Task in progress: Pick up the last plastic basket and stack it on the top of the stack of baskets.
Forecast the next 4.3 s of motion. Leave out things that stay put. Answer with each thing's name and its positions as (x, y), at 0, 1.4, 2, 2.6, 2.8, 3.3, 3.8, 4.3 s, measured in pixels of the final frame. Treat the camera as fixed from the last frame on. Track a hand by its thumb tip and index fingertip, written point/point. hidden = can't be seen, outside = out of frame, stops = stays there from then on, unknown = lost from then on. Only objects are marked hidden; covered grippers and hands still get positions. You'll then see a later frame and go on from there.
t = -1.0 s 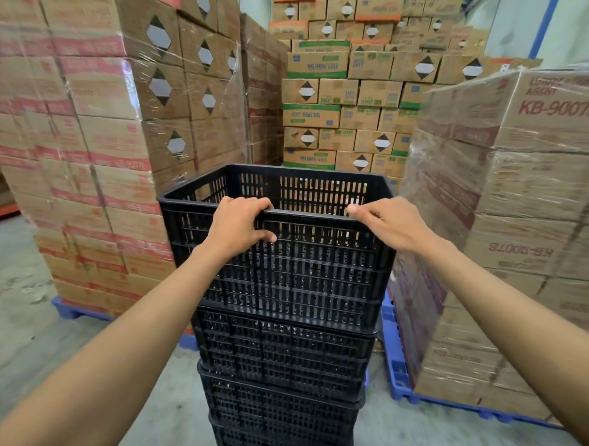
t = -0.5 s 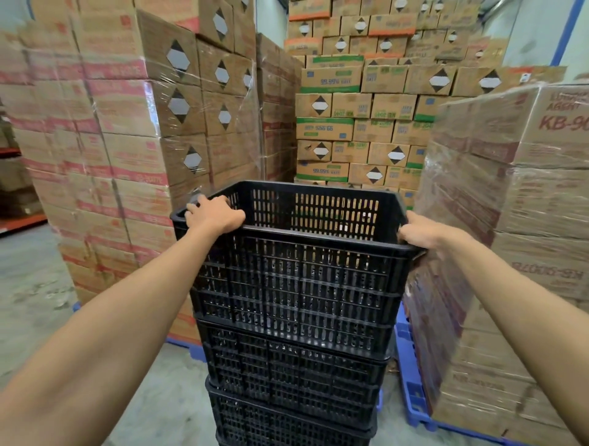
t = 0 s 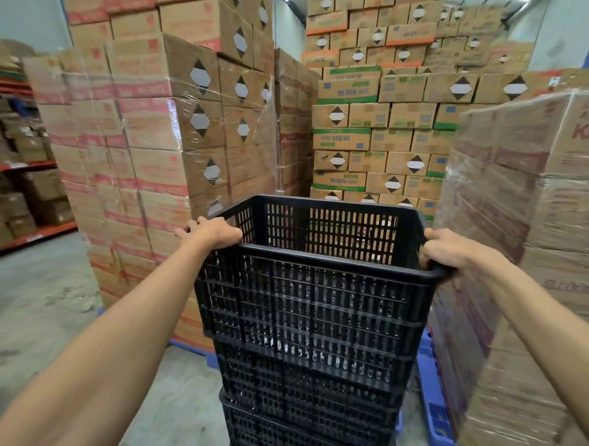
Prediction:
stack of black plastic baskets: (311, 336) (301, 328) (295, 331) (299, 331) (299, 327) (296, 327) (294, 329) (291, 327)
left hand: (238, 238)/(222, 225) (223, 225)/(211, 220) (217, 229)/(208, 226) (220, 227)/(207, 229) (219, 228)/(209, 230) (212, 221)/(212, 217) (212, 223)/(211, 219) (234, 230)/(239, 222)
right hand: (419, 263)/(416, 253) (416, 255)/(416, 259) (414, 257)/(414, 260) (411, 232)/(417, 252) (415, 233)/(420, 252) (419, 237)/(420, 248) (417, 230)/(424, 244) (424, 235)/(421, 227)

